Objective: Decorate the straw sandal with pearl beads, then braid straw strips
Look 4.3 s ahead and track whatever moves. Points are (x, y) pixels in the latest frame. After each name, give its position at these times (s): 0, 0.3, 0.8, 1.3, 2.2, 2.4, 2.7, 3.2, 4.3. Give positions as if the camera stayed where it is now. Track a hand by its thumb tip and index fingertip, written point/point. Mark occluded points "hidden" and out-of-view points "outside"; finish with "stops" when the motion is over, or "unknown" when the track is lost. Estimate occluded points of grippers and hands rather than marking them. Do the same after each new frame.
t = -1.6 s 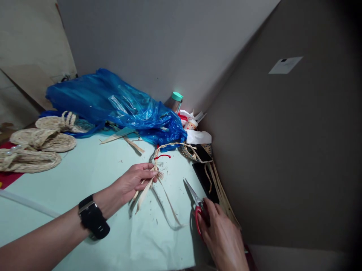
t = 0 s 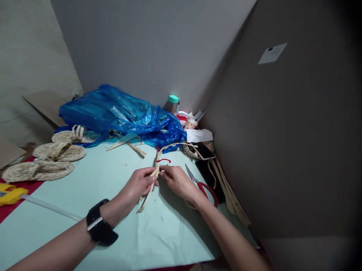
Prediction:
left hand: (162, 177)/(163, 175) (161, 176)/(159, 176) (159, 178)/(158, 189) (156, 197)/(163, 199) (162, 175)/(160, 176) (162, 175)/(160, 180) (163, 176)/(161, 180) (161, 174)/(160, 178) (159, 183)/(158, 191)
right hand: (162, 173)/(158, 179) (165, 174)/(160, 181) (164, 174)/(163, 180) (163, 175)/(158, 182) (165, 175)/(162, 182) (166, 176)/(165, 183) (168, 181)/(164, 182) (159, 194)/(156, 194) (160, 176)/(159, 186)

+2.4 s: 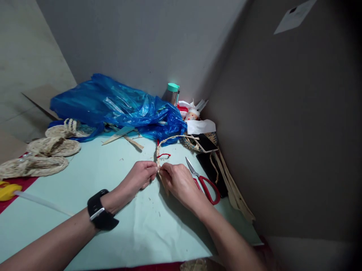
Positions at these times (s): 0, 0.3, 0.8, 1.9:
left hand: (160, 169)/(157, 174) (161, 170)/(158, 175) (157, 169)/(157, 173) (156, 178)/(155, 187)
right hand: (164, 171)/(164, 177) (166, 176)/(162, 176) (156, 189)/(153, 189) (157, 171)/(157, 181)

